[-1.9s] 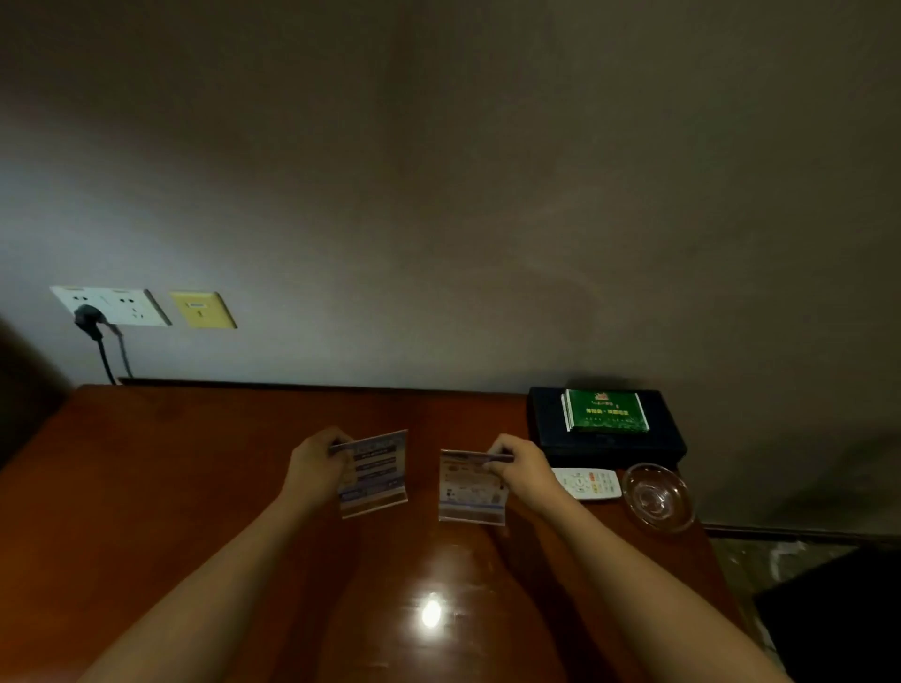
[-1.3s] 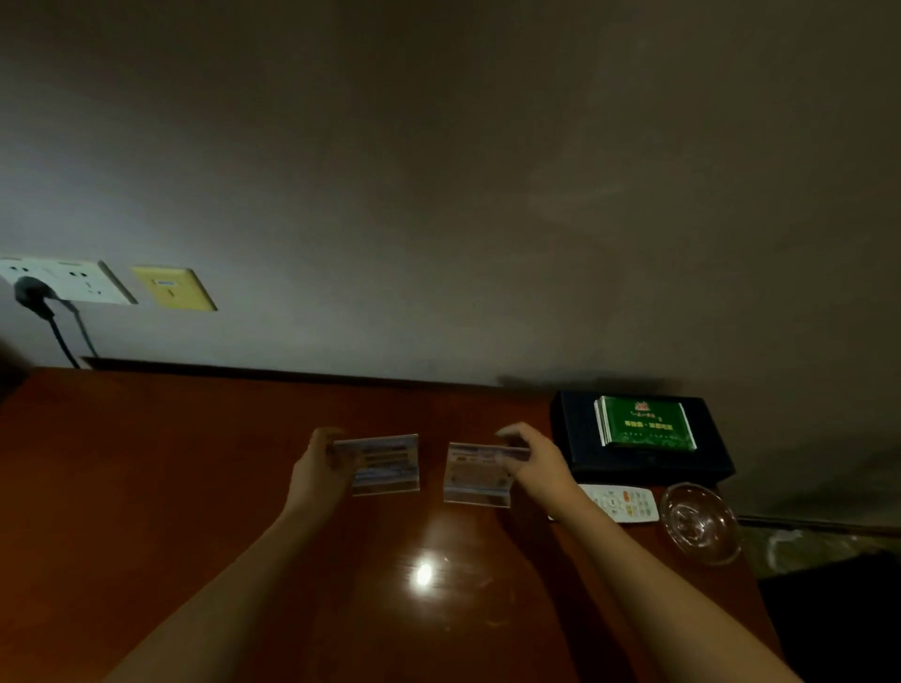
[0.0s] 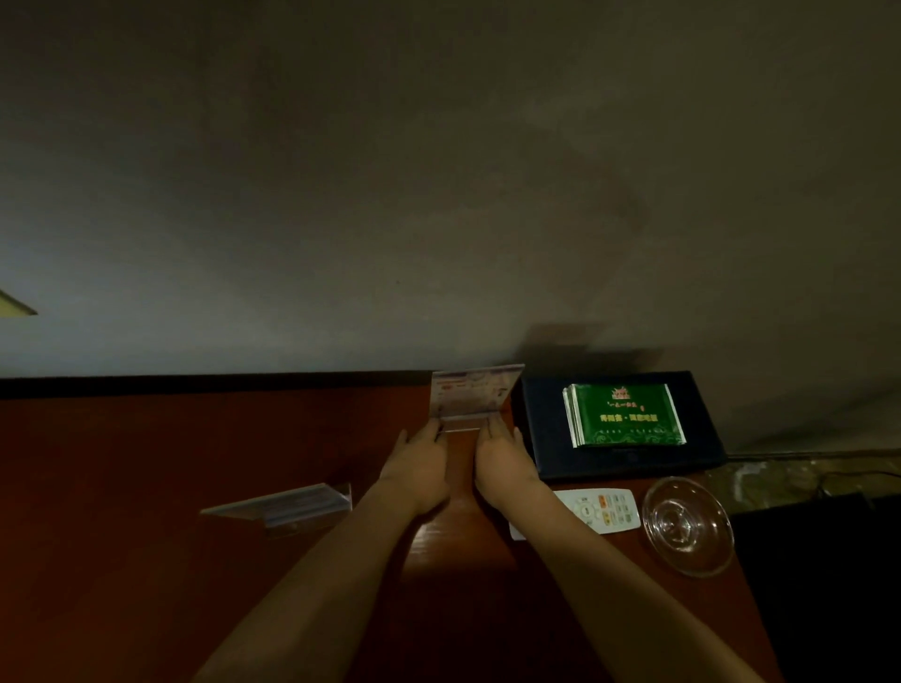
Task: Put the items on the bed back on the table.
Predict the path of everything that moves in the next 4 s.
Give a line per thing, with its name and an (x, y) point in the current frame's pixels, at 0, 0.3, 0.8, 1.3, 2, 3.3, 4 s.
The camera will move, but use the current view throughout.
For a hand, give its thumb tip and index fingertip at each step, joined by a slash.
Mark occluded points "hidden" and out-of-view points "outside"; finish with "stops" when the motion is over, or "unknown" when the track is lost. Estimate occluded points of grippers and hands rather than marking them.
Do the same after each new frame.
blue acrylic sign stand: (289, 506) (289, 506) (289, 506) (258, 507) (360, 404) (378, 434) hidden
left hand: (442, 473)/(447, 418) (444, 472)/(449, 416) (330, 587)/(347, 527) (232, 563)/(250, 495) (320, 479)/(342, 421) (529, 680)/(524, 640) unknown
right hand: (484, 450)/(483, 405) (483, 447)/(485, 401) (391, 555)/(370, 510) (292, 568)/(273, 537) (385, 469)/(375, 415) outside/(593, 678) unknown

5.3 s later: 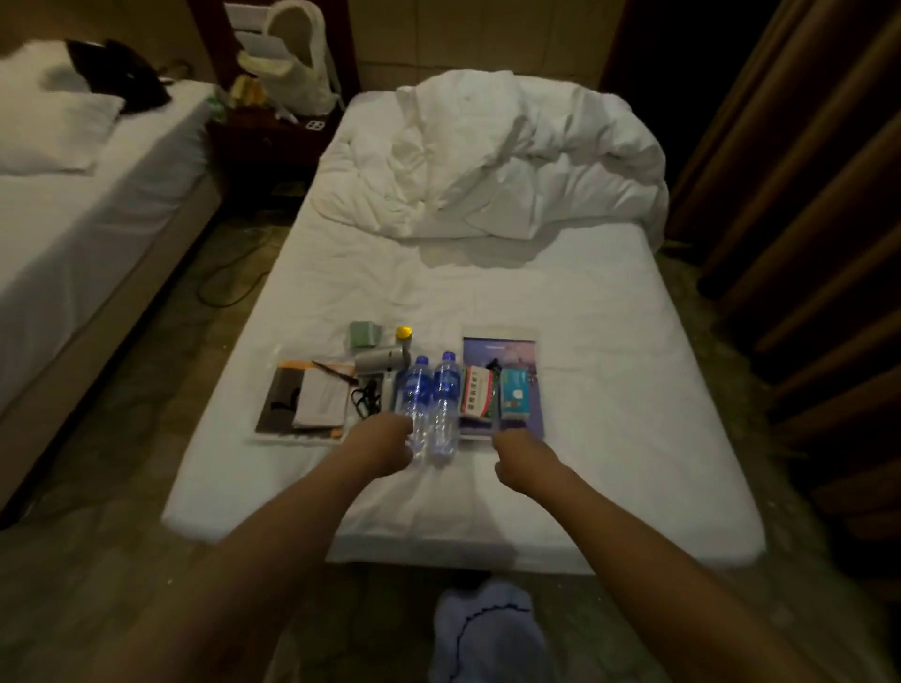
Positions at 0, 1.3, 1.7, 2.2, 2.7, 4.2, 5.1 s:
white medicine box with red and green trim: (477, 393) (485, 383) (495, 355) (588, 324) outside hidden hidden
teal medicine box: (515, 393) (517, 375) (528, 362) (636, 353) outside hidden hidden
left hand: (414, 436)/(415, 426) (484, 401)/(474, 401) (488, 372)/(484, 368) (572, 332)/(567, 332) outside unknown
right hand: (507, 450)/(501, 439) (502, 394)/(533, 371) (520, 380)/(544, 357) (630, 388)/(668, 362) outside unknown

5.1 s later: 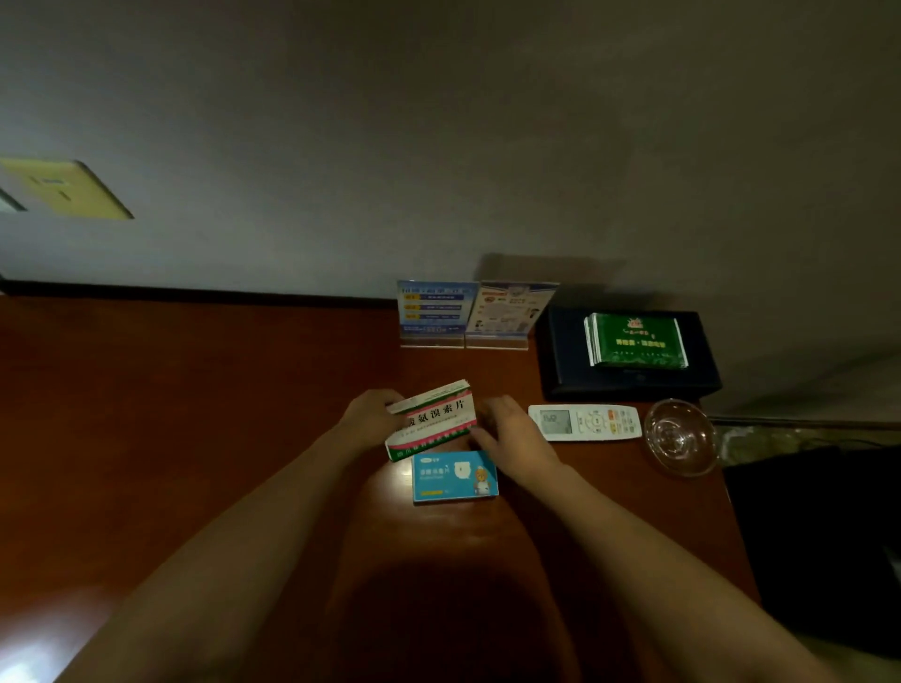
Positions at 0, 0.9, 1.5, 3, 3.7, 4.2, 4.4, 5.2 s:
white medicine box with red and green trim: (431, 420) (501, 347) (499, 339) stops
teal medicine box: (455, 476) (455, 476) (455, 476) (466, 391) (508, 375) (507, 372) (508, 369) (505, 378)
left hand: (406, 417)/(405, 406) (460, 336)/(463, 326) (431, 368)/(420, 352) (432, 420)/(430, 383) (477, 402)/(482, 364) (475, 404)/(484, 363) (478, 399)/(486, 360) (508, 525)/(505, 497)
right hand: (469, 427)/(470, 402) (541, 346)/(540, 340) (536, 384)/(533, 374) (502, 421)/(497, 386) (521, 407)/(531, 369) (531, 396)/(527, 364) (531, 394)/(527, 362) (601, 545)/(601, 515)

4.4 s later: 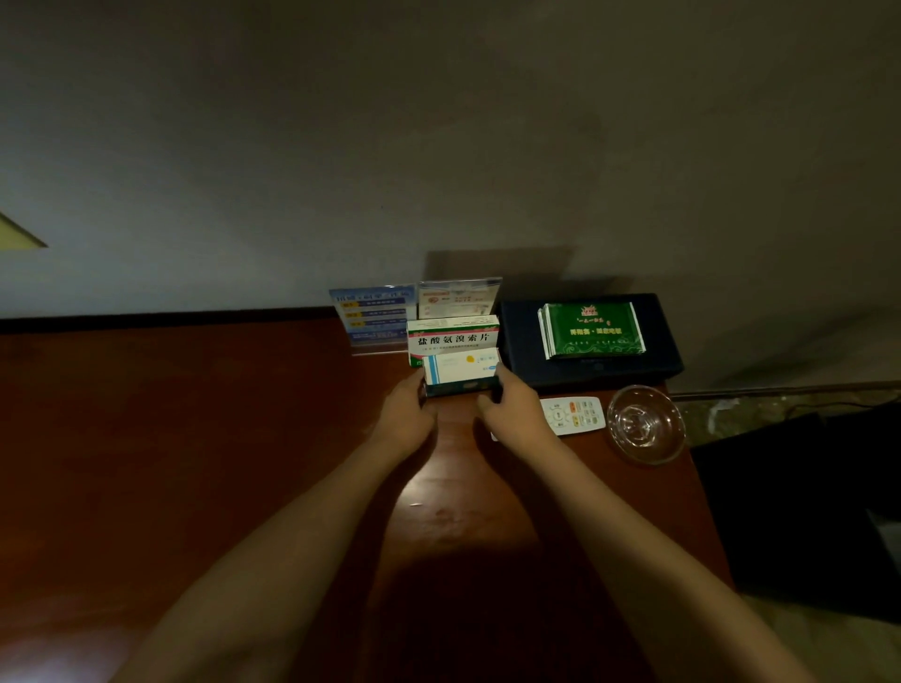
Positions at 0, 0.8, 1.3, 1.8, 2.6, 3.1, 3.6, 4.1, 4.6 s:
left hand: (430, 405)/(437, 363) (461, 537)/(459, 507) outside unknown
right hand: (483, 396)/(479, 362) (557, 551)/(558, 517) outside unknown

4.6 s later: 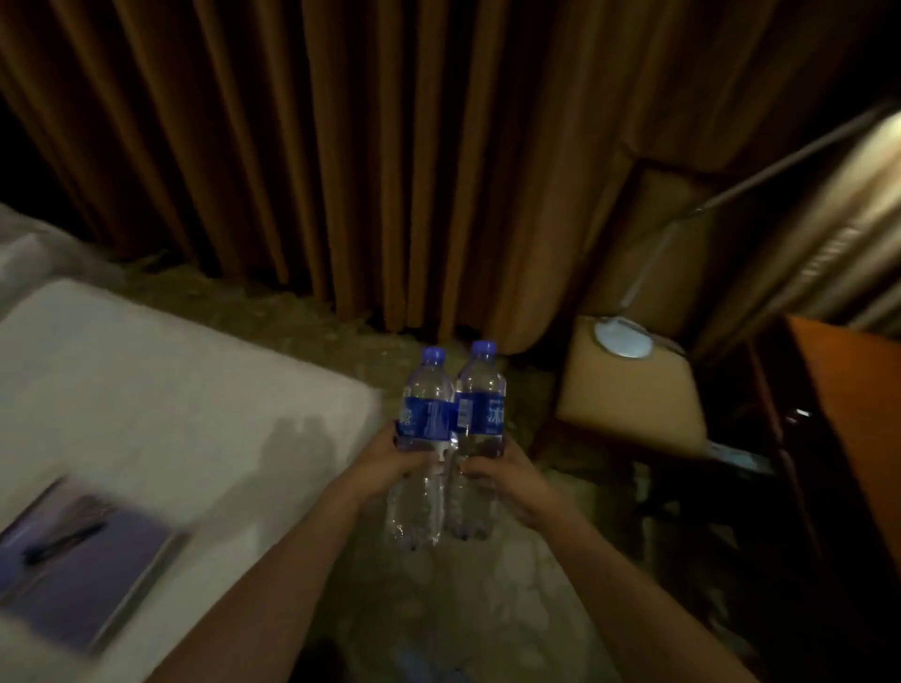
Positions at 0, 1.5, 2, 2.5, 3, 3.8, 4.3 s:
water bottle with blue cap: (422, 445) outside outside outside outside outside outside
water bottle with blue cap: (476, 438) outside outside outside outside outside outside
left hand: (442, 461)/(430, 429) outside outside outside outside outside outside
right hand: (457, 468)/(464, 437) outside outside outside outside outside outside

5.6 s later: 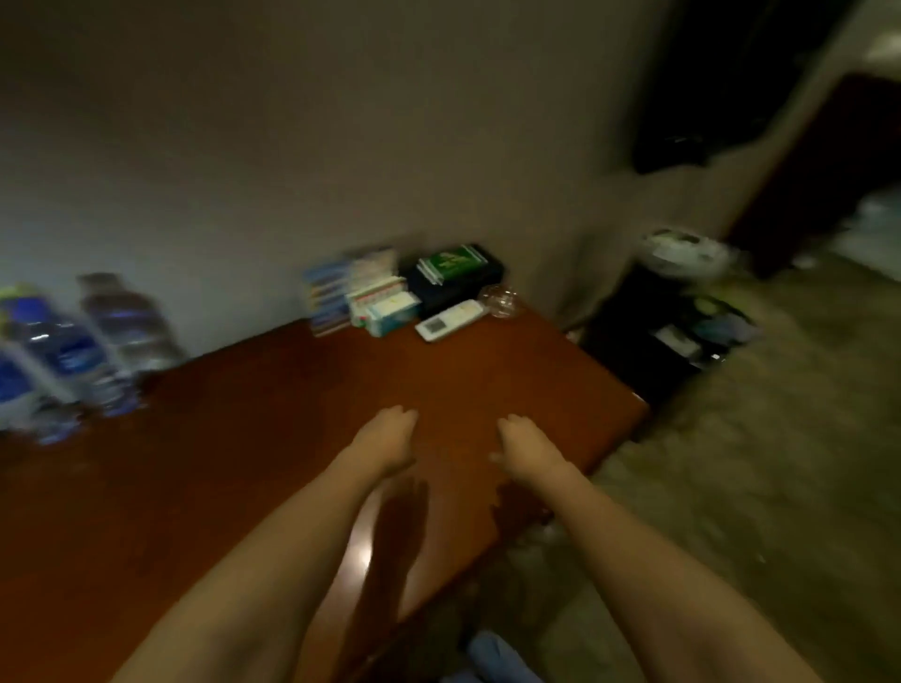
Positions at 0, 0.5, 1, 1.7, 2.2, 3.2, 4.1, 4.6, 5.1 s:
left hand: (412, 451)/(415, 414) outside outside outside outside outside unknown
right hand: (492, 448)/(496, 426) outside outside unknown

